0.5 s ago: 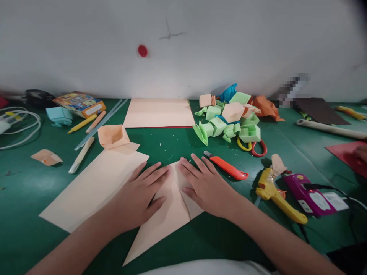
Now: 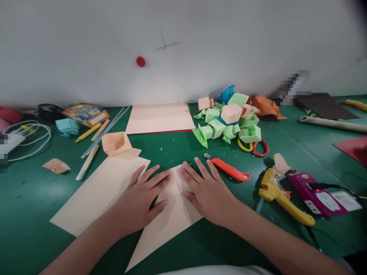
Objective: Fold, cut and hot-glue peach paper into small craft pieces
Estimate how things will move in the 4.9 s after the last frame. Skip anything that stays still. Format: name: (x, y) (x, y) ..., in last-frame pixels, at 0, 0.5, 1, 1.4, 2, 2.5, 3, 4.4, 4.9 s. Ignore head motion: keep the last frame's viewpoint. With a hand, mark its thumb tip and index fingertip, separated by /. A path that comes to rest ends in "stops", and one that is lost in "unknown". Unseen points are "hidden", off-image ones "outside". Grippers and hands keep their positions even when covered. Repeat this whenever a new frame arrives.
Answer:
left hand: (165, 199)/(172, 178) (161, 198)/(173, 180) (163, 199)/(173, 178) (170, 202)/(175, 177) (174, 207)/(177, 178) stops

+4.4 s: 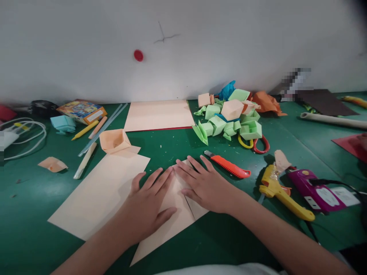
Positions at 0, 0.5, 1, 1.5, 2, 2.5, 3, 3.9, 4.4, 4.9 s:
folded peach paper: (172, 214) (173, 216) (177, 207) (176, 211) (177, 209) (177, 211) (176, 211) (159, 224) (132, 220) (139, 245)
short peach paper strip: hidden hidden hidden hidden hidden hidden (199, 194) (207, 203) (194, 212) (175, 216)
left hand: (175, 204)/(176, 177) (173, 204)/(176, 176) (179, 200)/(173, 173) (179, 199)/(173, 171) (181, 199)/(173, 171) (182, 198)/(173, 171) (178, 198)/(173, 172) (159, 197)/(158, 194) (139, 178)/(140, 183) (161, 189)/(170, 186)
right hand: (182, 191)/(174, 168) (181, 193)/(175, 167) (181, 192)/(180, 166) (184, 188)/(180, 166) (183, 190)/(181, 166) (182, 190)/(181, 166) (189, 186)/(187, 163) (195, 184)/(186, 165) (198, 179)/(191, 181) (191, 187)/(191, 189)

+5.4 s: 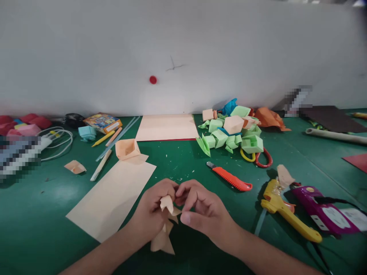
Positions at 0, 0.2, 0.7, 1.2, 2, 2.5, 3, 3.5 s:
folded peach paper: (165, 223) (170, 208) (191, 194) (188, 202) hidden hidden (178, 181) hidden
left hand: (176, 205)/(173, 209) (176, 190)/(187, 195) (196, 204)/(208, 181) (194, 192)/(192, 200) (221, 225)/(233, 210) (200, 195)/(216, 176) (188, 173)/(179, 179) (184, 146)/(167, 160)
right hand: (182, 216)/(185, 208) (188, 210)/(178, 179) (194, 187)/(190, 181) (189, 200)/(189, 169) (190, 225)/(187, 215) (189, 207)/(187, 199) (214, 163)/(213, 155) (223, 165)/(218, 165)

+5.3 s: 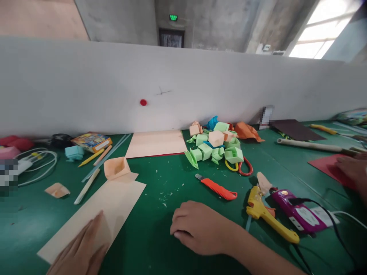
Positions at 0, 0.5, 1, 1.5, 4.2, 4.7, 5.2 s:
peach paper sheet: hidden (104, 219) (170, 217) (171, 196) (177, 190) (171, 188) (170, 192)
right hand: (177, 233)/(176, 240) (182, 227)/(178, 234) (196, 181)/(185, 181) (185, 208)/(181, 182) (202, 193)/(186, 197) (197, 201)/(181, 189) (186, 215)/(175, 209)

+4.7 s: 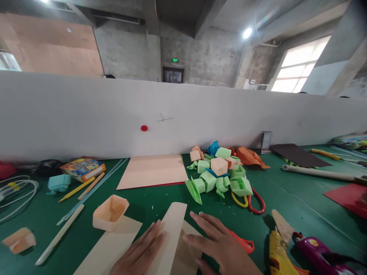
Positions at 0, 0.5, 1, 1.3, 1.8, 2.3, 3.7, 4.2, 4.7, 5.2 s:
peach paper sheet: (173, 243) (170, 250) (164, 258) outside outside outside (175, 262) (172, 262) stops
right hand: (206, 258)/(185, 238) outside/(177, 271) outside outside outside outside/(185, 251) outside outside outside outside

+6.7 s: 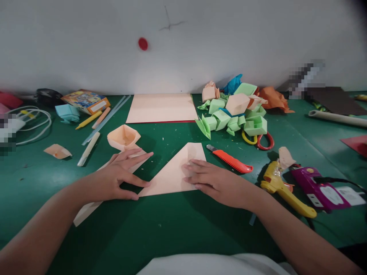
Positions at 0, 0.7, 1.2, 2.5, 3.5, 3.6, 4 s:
orange utility knife: (231, 160) (231, 160) (231, 160) (231, 160) (230, 156) (229, 149) (218, 144)
peach paper sheet: (175, 173) (175, 173) (176, 172) (176, 175) (198, 174) (199, 172) (194, 181)
left hand: (137, 192)/(147, 185) (136, 192)/(143, 195) (141, 207)/(151, 197) (135, 204)/(149, 194) (186, 183)/(196, 159) (188, 187)/(196, 164) (177, 189)/(184, 173)
right hand: (197, 185)/(182, 183) (197, 185)/(184, 184) (183, 192)/(180, 187) (174, 155)/(171, 153) (238, 162)/(231, 150) (241, 158)/(233, 148) (225, 153)/(216, 144)

